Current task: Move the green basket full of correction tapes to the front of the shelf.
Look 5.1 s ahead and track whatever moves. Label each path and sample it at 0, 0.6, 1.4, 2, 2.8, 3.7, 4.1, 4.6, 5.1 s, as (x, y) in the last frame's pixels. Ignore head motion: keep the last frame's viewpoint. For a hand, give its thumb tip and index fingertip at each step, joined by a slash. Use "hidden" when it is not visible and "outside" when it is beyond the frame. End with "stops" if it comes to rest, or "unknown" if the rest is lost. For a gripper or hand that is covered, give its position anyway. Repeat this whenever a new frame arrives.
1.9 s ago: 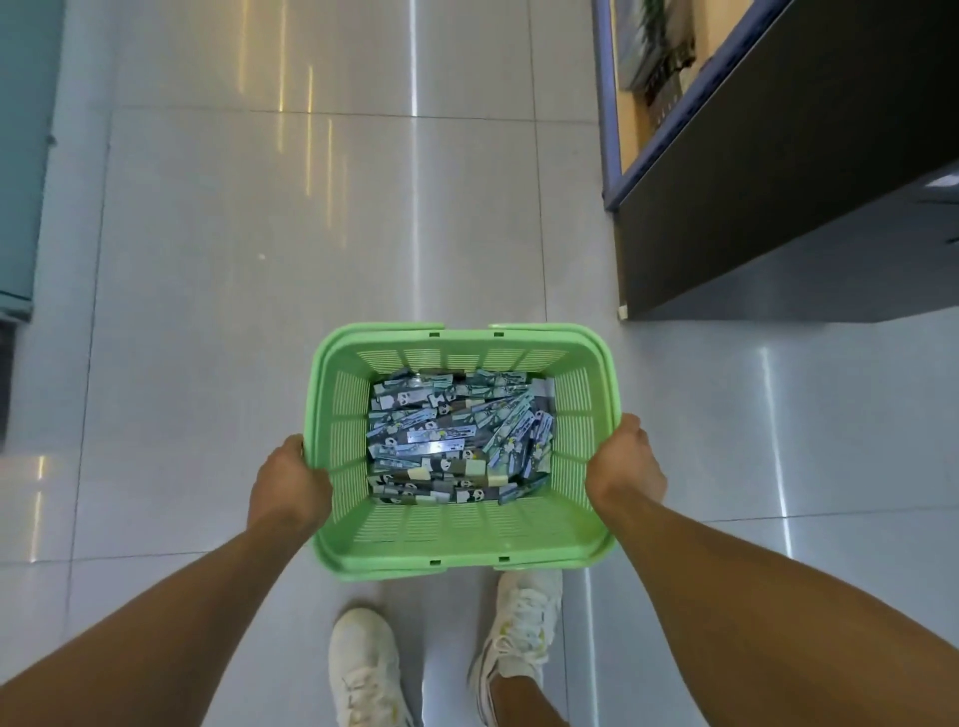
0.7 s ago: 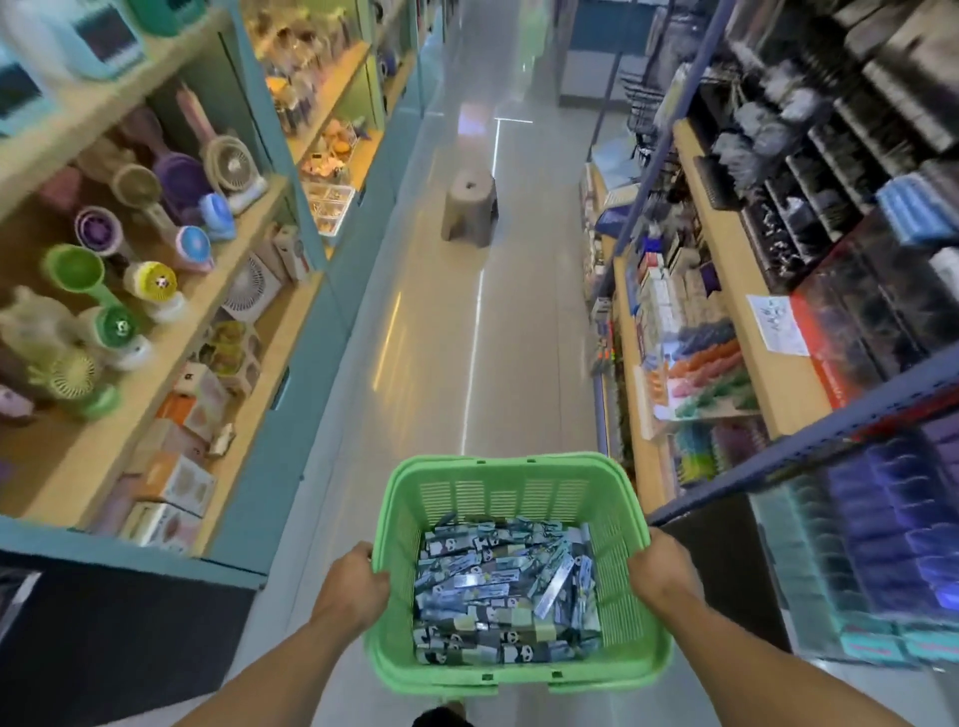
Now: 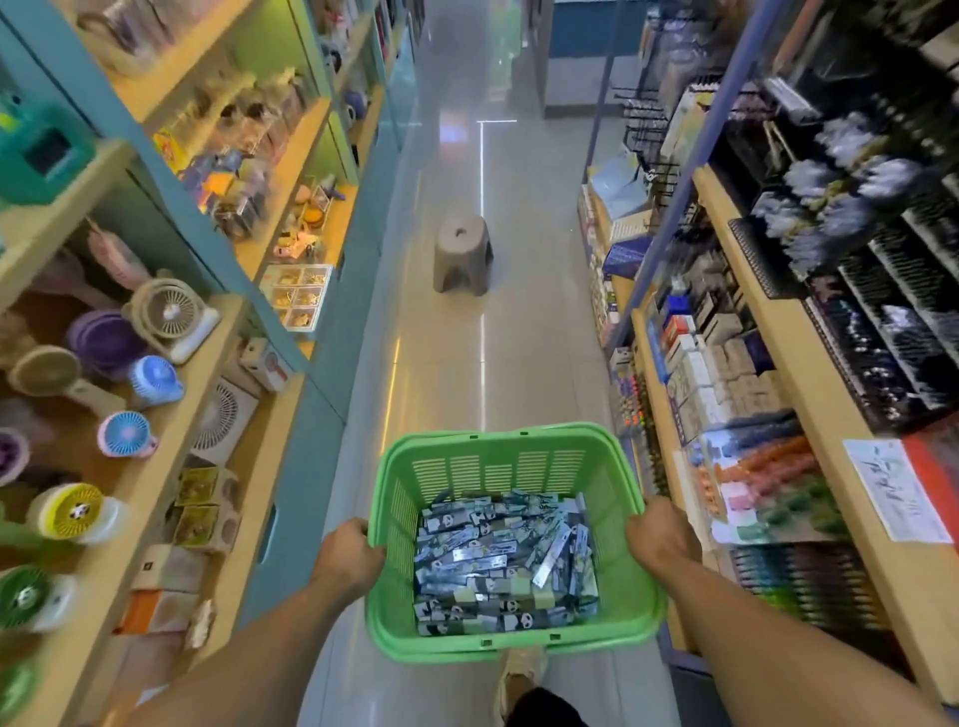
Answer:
green plastic basket: (512, 543) (484, 323) (475, 183) (481, 118) (546, 96) (555, 187) (553, 216) (552, 222) (552, 224)
left hand: (376, 549)/(376, 547) (383, 334)/(380, 333) (399, 194)/(396, 194) (425, 113)/(424, 113) (510, 73)/(511, 75) (548, 165)/(550, 167) (544, 194)/(548, 197) (545, 197)/(547, 203) (553, 202)/(553, 204)
right hand: (640, 522)/(633, 517) (580, 314)/(582, 316) (550, 184)/(555, 188) (542, 132)/(550, 138) (586, 128)/(593, 139) (561, 218)/(568, 230) (558, 246)/(556, 253) (561, 252)/(562, 263) (560, 252)/(565, 264)

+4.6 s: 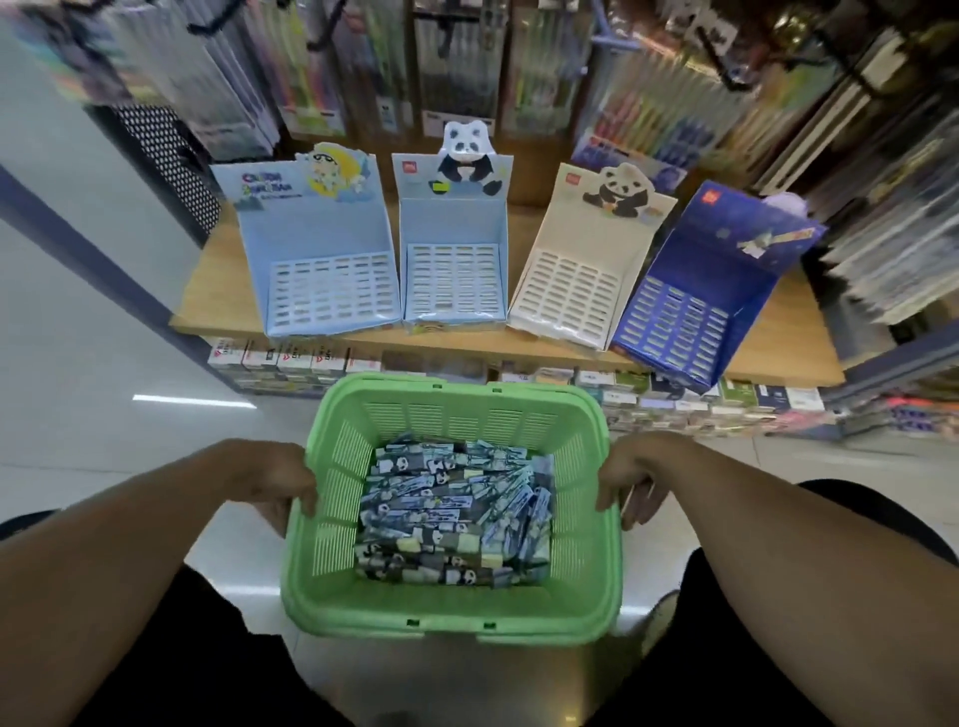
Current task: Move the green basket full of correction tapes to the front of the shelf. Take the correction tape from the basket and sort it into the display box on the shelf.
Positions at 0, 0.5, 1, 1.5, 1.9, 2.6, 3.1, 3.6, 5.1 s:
left hand: (299, 516)/(314, 508) (330, 485)/(325, 483) (305, 504)/(296, 474) (336, 500)/(294, 428) (351, 502)/(294, 420) (428, 544)/(427, 532) (429, 543)/(431, 528) (459, 497)/(450, 511) (410, 480)/(386, 491)
right hand: (596, 500)/(606, 501) (600, 504)/(615, 492) (591, 483)/(603, 478) (591, 474)/(621, 426) (535, 485)/(499, 455) (514, 508)/(484, 480) (519, 529)/(510, 518) (474, 488)/(489, 481) (443, 550)/(438, 525)

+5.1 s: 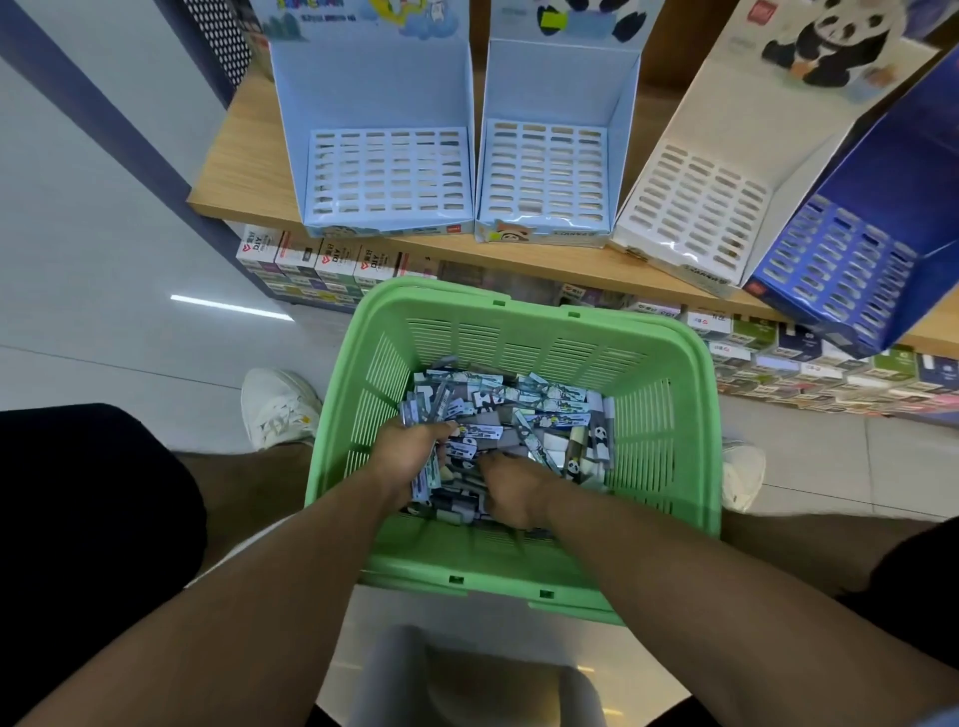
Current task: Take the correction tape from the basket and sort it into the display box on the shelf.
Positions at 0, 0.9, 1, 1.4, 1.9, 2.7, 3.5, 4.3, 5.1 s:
bunch of packaged correction tapes: (442, 457) (481, 333) (480, 311) (471, 240) (399, 147) (499, 220) (473, 204) (471, 208) (452, 165)
panda correction tape with cream cap: hidden (503, 269) (509, 243) (513, 156) (596, 53) (526, 96) (512, 93) (497, 85) (506, 73)
left hand: (464, 419)/(432, 428) (488, 248)/(537, 294) (491, 222)/(533, 264) (499, 115)/(553, 153) (473, 79)/(475, 97) (542, 229)/(520, 197) (527, 213)/(496, 215) (520, 220)/(502, 212) (514, 148)/(509, 162)
right hand: (490, 498)/(485, 470) (472, 259)/(455, 289) (478, 228)/(451, 246) (499, 72)/(501, 130) outside/(557, 23) (547, 89)/(540, 77) (539, 87)/(514, 75) (516, 54)/(509, 28) (494, 50)/(500, 85)

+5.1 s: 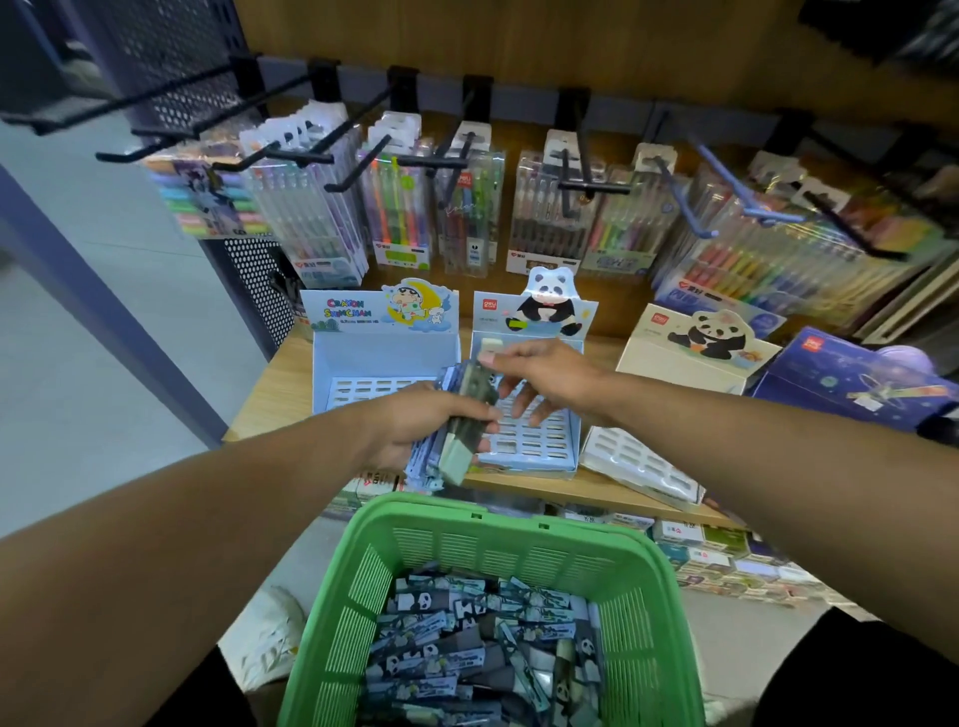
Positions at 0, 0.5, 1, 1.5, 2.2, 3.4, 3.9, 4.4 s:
bunch of packaged correction tapes: (451, 426) (415, 408) (419, 406) (424, 412) (436, 412) (428, 403) (433, 406) (436, 408)
panda correction tape with mint green cap: (462, 442) (450, 426) (476, 414) (534, 355) (518, 353) stops
panda correction tape with cream cap: hidden (425, 410) (433, 411) (441, 410) (455, 409) (462, 392) (468, 398) (474, 401)
left hand: (499, 416)/(495, 420) (461, 378)/(467, 398) (463, 383)/(464, 393) (476, 372)/(466, 393) (482, 382)/(475, 398) (463, 385)/(463, 385) (467, 399)/(466, 396) (473, 401)/(471, 398)
right hand: (481, 352)/(485, 366) (443, 434)/(456, 410) (474, 418)/(479, 402) (542, 348)/(529, 349) (522, 342)/(516, 328) (517, 344)/(514, 338) stops

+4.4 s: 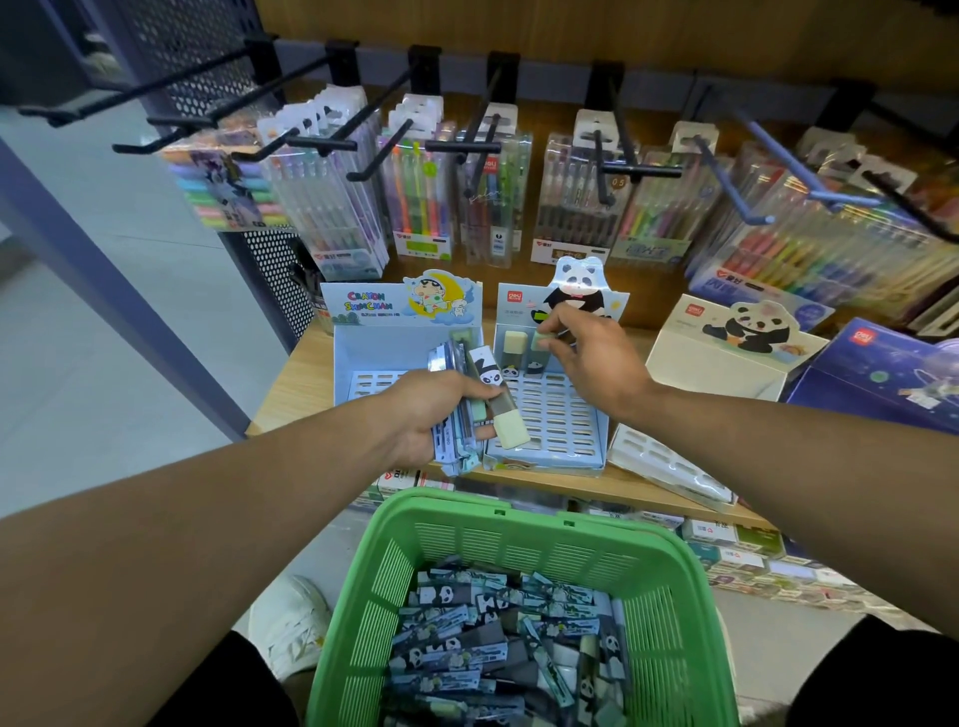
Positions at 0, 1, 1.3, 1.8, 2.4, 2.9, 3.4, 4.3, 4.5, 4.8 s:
bunch of packaged correction tapes: (460, 405) (447, 402) (445, 398) (424, 389) (438, 413) (456, 421) (451, 420) (452, 413) stops
panda correction tape with cream cap: (499, 397) (491, 396) (490, 387) (536, 355) (560, 356) (564, 354) (564, 352) (562, 354) (563, 356) hidden
panda correction tape with mint green cap: hidden hidden hidden (444, 374) (461, 395) (492, 393) (495, 391) (496, 385) (502, 378) (497, 375)
left hand: (498, 398)/(495, 394) (484, 396)/(487, 393) (483, 384)/(485, 382) (457, 374)/(463, 381) (476, 390)/(476, 397) (501, 402)/(504, 405) (495, 406)/(503, 408) (504, 399)/(506, 401) (503, 390)/(507, 391) (505, 370)/(521, 382)
right hand: (543, 338)/(540, 335) (573, 352)/(564, 366) (519, 360)/(530, 370) (558, 378)/(549, 369) (569, 340)/(564, 330) (574, 339)/(565, 339) (572, 335)/(563, 333) (577, 331)/(564, 331) (592, 347)/(578, 357) (524, 318)/(516, 322)

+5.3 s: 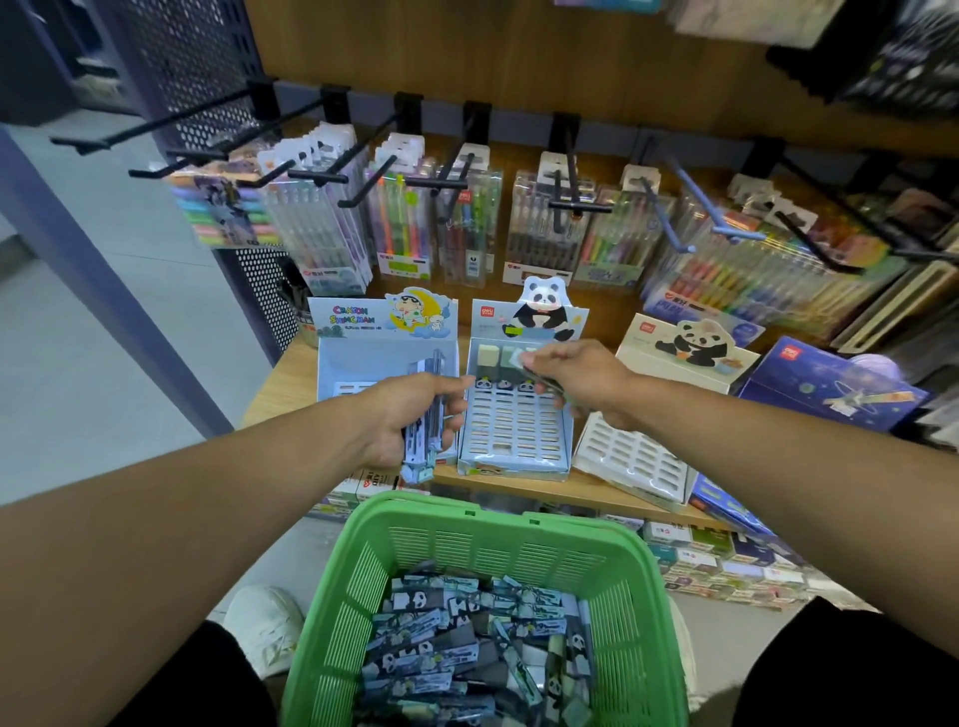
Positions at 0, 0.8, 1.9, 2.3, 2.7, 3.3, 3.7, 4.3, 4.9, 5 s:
bunch of packaged correction tapes: (424, 418) (443, 415) (443, 413) (441, 413) (438, 408) (427, 421) (385, 433) (401, 456) (408, 471) (408, 471)
panda correction tape with mint green cap: (536, 372) (558, 372) (553, 369) (554, 369) hidden hidden hidden (553, 364) stops
blue cartoon correction tape: hidden hidden hidden hidden (462, 397) (505, 373) (456, 402) (444, 354) stops
left hand: (472, 385)/(469, 399) (480, 384)/(485, 396) (475, 384)/(482, 393) (475, 383)/(482, 394) (469, 381)/(485, 397) (475, 392)/(476, 399) (432, 395)/(426, 410) (441, 437)/(434, 437) (452, 456)/(443, 457) (451, 455)/(444, 458)
right hand: (523, 357)/(525, 367) (564, 356)/(552, 345) (560, 351)/(551, 352) (580, 356)/(560, 359) (503, 345)/(506, 346) (506, 361)/(487, 366) (475, 400)/(477, 390) (444, 356)/(432, 355) (448, 347)/(436, 335) (446, 343)/(434, 335)

